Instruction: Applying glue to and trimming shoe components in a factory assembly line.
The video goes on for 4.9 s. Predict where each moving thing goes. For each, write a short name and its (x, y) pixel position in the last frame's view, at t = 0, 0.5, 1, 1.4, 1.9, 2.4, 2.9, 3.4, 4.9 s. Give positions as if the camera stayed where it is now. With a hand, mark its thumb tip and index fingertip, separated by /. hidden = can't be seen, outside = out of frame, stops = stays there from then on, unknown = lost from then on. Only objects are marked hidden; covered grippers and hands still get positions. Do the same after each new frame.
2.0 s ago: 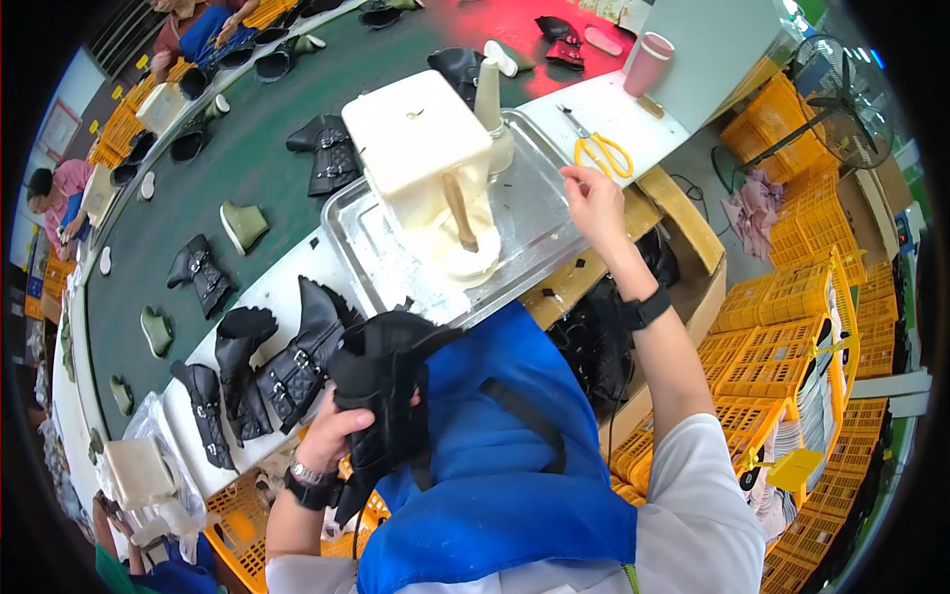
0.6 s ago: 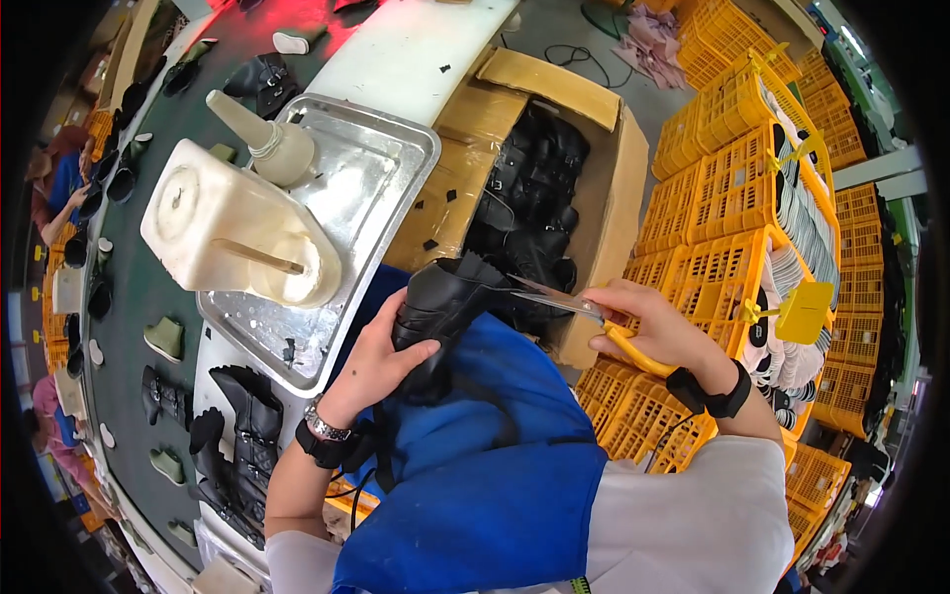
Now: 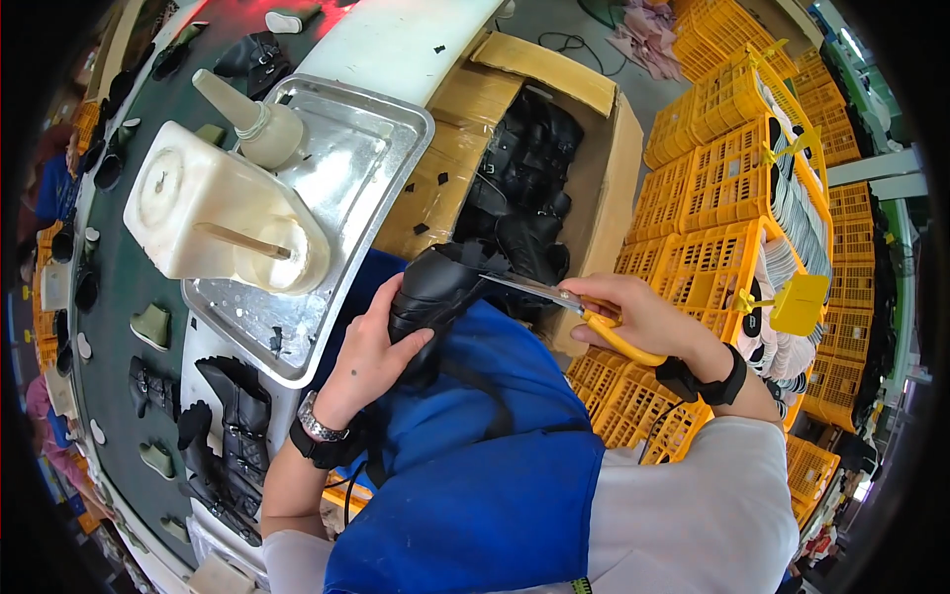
yellow-handled scissors: (586, 313) (593, 318) (591, 322) (584, 324) (589, 327) (590, 331) (602, 320) (598, 333) (525, 225)
black buckled boot upper: (433, 303) (445, 303) (444, 302) (443, 300) (445, 300) (450, 301) (452, 301) (459, 302) (207, 433)
left hand: (426, 333)/(403, 275) (432, 336)/(413, 278) (430, 333)/(414, 276) (430, 332)/(414, 276) (430, 333)/(414, 277) (431, 332)/(417, 277) (433, 334)/(419, 277) (437, 341)/(425, 279) (264, 450)/(223, 430)
right hand: (575, 340)/(559, 289) (581, 347)/(563, 305) (581, 354)/(559, 310) (575, 345)/(556, 295) (574, 355)/(560, 311) (577, 360)/(559, 315) (589, 341)/(571, 289) (586, 364)/(561, 317) (523, 221)/(511, 192)

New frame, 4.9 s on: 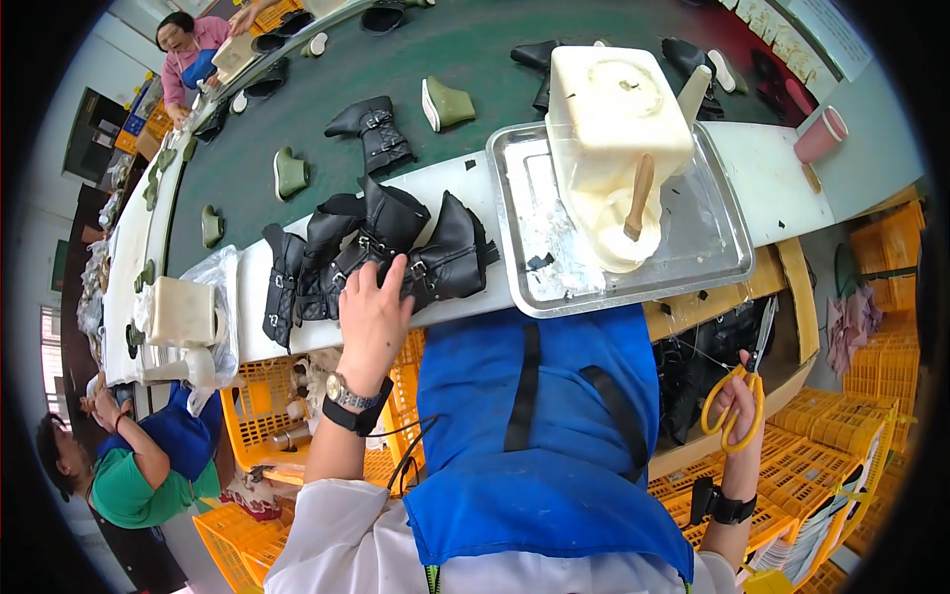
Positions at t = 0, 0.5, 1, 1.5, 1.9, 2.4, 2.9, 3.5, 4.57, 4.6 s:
yellow-handled scissors: (745, 383) (739, 386) (745, 430) (706, 468) (708, 473) (707, 471) (702, 471) (699, 477) stops
black buckled boot upper: (445, 258) (453, 276) (618, 349) (671, 393) (672, 399) (672, 403) (668, 403) (667, 407) (670, 414) (670, 414)
left hand: (405, 304)/(401, 255) (431, 321)/(427, 270) (595, 352)/(602, 299) (653, 393)/(662, 357) (653, 400)/(664, 359) (652, 403)/(661, 363) (649, 404)/(657, 366) (650, 407)/(658, 368) (650, 413)/(663, 377) (650, 413)/(663, 376)
right hand: (736, 377)/(741, 353) (729, 379)/(733, 355) (714, 436)/(732, 403) (679, 476)/(695, 442) (683, 484)/(695, 449) (680, 479)/(692, 444) (672, 480)/(686, 445) (668, 487)/(682, 449) stops

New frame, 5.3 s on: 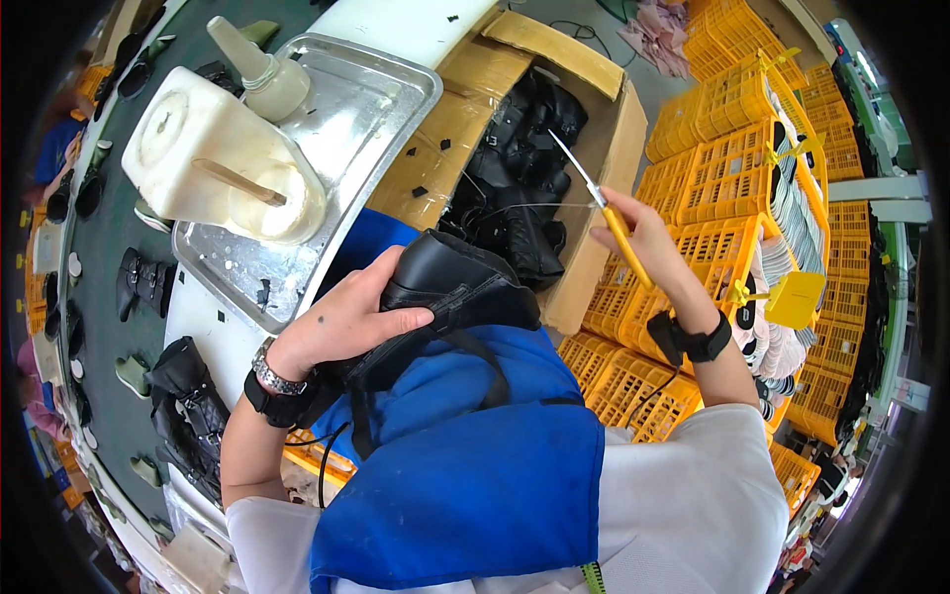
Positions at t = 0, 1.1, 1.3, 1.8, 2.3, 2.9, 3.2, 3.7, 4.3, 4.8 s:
yellow-handled scissors: (609, 215) (427, 8) (445, 8) (419, 11) stops
wooden glue brush: (240, 183) (240, 183) (240, 183) (240, 183) (240, 183) (247, 175) (267, 165) (299, 129) (201, 229) (216, 213)
black buckled boot upper: (438, 303) (207, 414) (194, 402) (199, 369) (204, 354) (213, 379) (238, 364) (239, 355) (253, 339) (246, 341)
left hand: (429, 317)/(416, 265) (227, 439)/(196, 418) (221, 429)/(180, 406) (230, 403)/(185, 415) (281, 412)/(181, 374) (250, 430)/(192, 370) (259, 429)/(241, 361) (245, 426)/(266, 356) (245, 406)/(279, 332) (263, 441)/(242, 348)
right hand: (594, 235)/(598, 193) (432, 12)/outside (450, 14)/outside (253, 401)/(195, 357) (259, 437)/(233, 421) (266, 188)/(264, 161) (258, 184)/(272, 169) (298, 124)/(311, 117) (228, 241)/(197, 237) (239, 228)/(211, 217)

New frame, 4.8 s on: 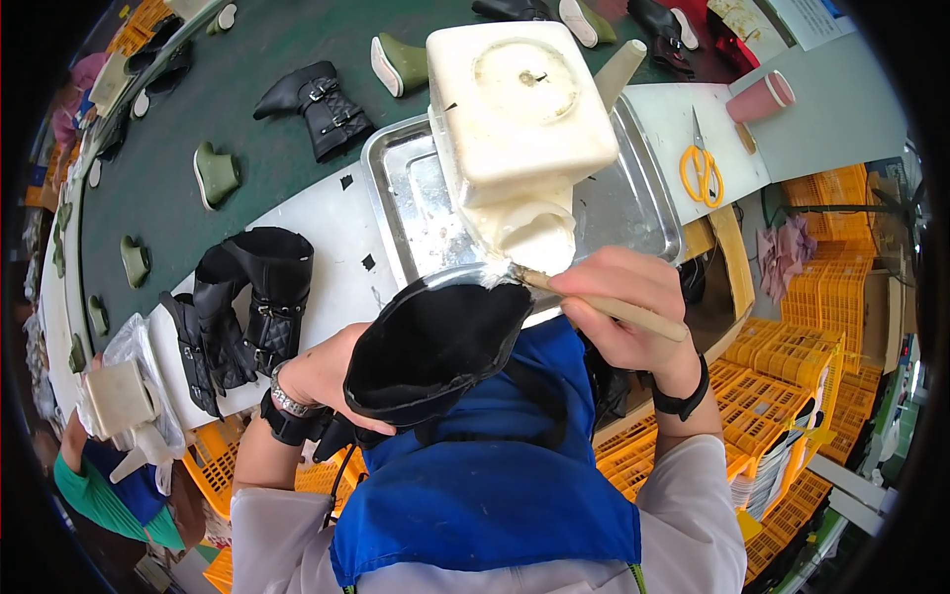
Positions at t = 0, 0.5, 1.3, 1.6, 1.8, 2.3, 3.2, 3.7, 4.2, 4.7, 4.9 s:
wooden glue brush: (591, 300) (561, 262) (583, 219) (547, 213) (555, 240) (547, 241) (480, 266) (502, 260) (512, 235) (517, 304) (507, 286)
black buckled boot upper: (433, 350) (435, 348) (436, 324) (442, 332) (413, 295) (404, 273) (369, 246) (369, 249) (317, 255) (280, 303) (271, 297)
left hand: (385, 445)/(427, 355) (410, 421)/(415, 299) (414, 377)/(405, 292) (415, 386)/(415, 297) (396, 351)/(387, 269) (388, 333)/(371, 251) (352, 296)/(342, 243) (357, 301)/(334, 247) (349, 320)/(280, 255) (247, 347)/(293, 259) (251, 338)/(293, 256)
right hand: (564, 300)/(563, 278) (531, 269)/(536, 253) (552, 225)/(549, 222) (521, 217)/(519, 217) (527, 246)/(529, 245) (527, 235)/(521, 236) (447, 284)/(452, 282) (463, 267)/(466, 261) (495, 246)/(493, 235) (508, 310)/(506, 304) (496, 298)/(495, 295)

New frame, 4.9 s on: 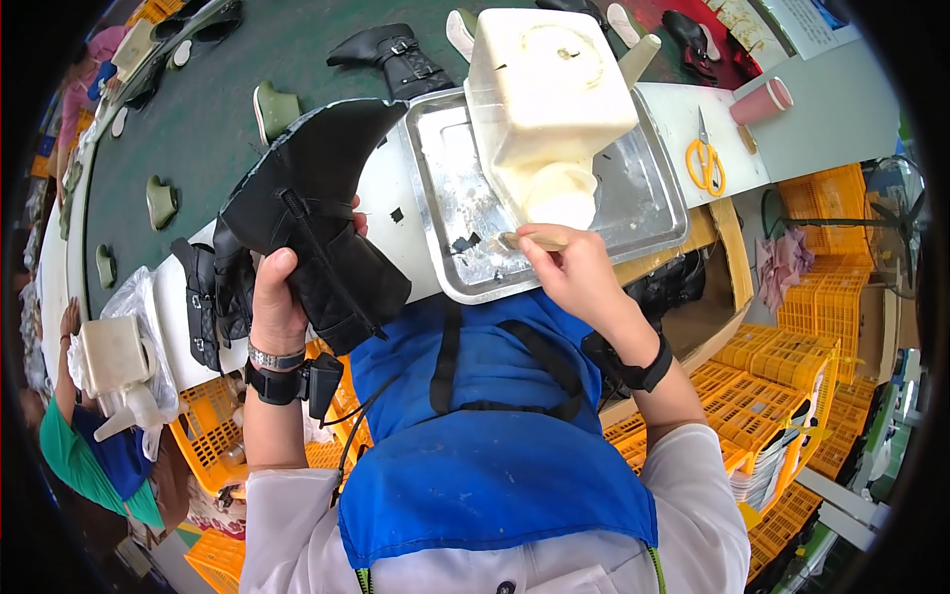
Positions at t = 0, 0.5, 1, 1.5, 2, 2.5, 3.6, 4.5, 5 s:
wooden glue brush: (534, 241) (620, 182) (480, 224) (531, 227) (505, 206) (587, 270) (652, 242) (645, 247) (667, 227)
black buckled boot upper: (297, 250) (297, 250) (297, 250) (297, 250) (297, 250) (297, 250) (297, 250) (294, 229) (318, 217)
black buckled boot upper: (312, 220) (413, 313) (444, 328) (443, 327) (447, 322) (362, 208) (192, 94) (251, 138) (251, 138)
left hand: (288, 252)/(335, 189) (340, 344)/(404, 297) (384, 346)/(445, 313) (388, 347)/(445, 306) (395, 356)/(446, 305) (351, 250)/(297, 226) (210, 112)/(177, 85) (329, 258)/(277, 202) (344, 248)/(272, 208)
right hand: (524, 249)/(522, 248) (604, 175)/(587, 174) (454, 249)/(454, 242) (511, 249)/(531, 247) (471, 225)/(458, 217) (589, 262)/(569, 256) (659, 236)/(651, 225) (647, 244)/(639, 230) (669, 218)/(658, 210)

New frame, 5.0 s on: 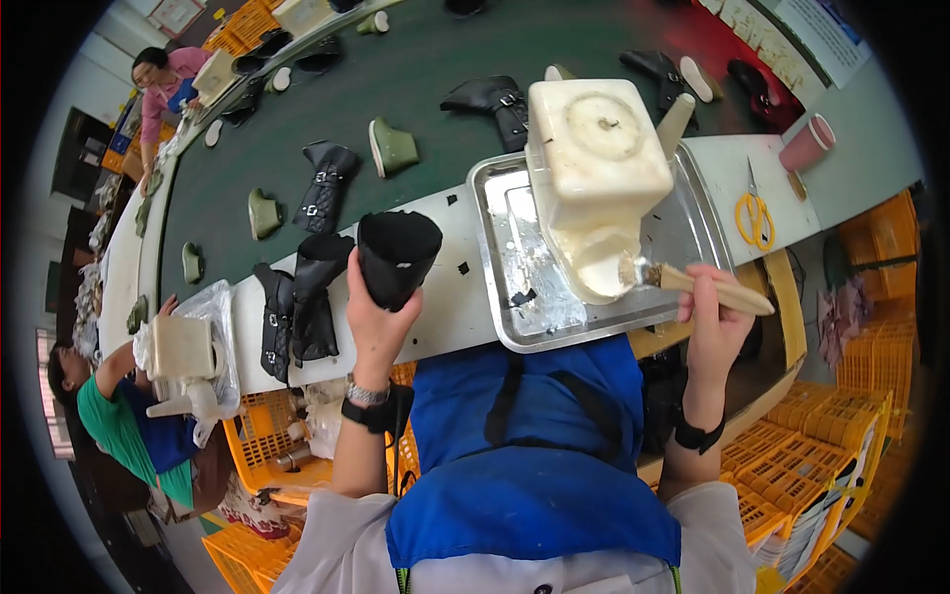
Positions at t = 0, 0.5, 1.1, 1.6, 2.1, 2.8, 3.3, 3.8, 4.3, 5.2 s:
wooden glue brush: (698, 285) (665, 263) (639, 271) (666, 237) (610, 281) (645, 236) (622, 235) (637, 234) (618, 233) (608, 266)
black buckled boot upper: (395, 260) (449, 280) (490, 287) (517, 296) (524, 299) (521, 297) (535, 305) (508, 279) (510, 298) (478, 272)
left hand: (416, 289)/(356, 247) (411, 343)/(416, 290) (420, 331)/(435, 282) (473, 333)/(491, 281) (485, 338)/(504, 281) (467, 358)/(476, 278) (492, 371)/(478, 288) (483, 327)/(459, 270) (495, 344)/(476, 287) (475, 311)/(457, 276)
right hand: (700, 277)/(690, 269) (657, 257)/(651, 259) (626, 271)/(629, 273) (665, 225)/(650, 229) (586, 280)/(590, 270) (613, 239)/(609, 234) (600, 235)/(600, 237) (613, 226)/(607, 232) (590, 230)/(592, 228) (583, 261)/(581, 261)

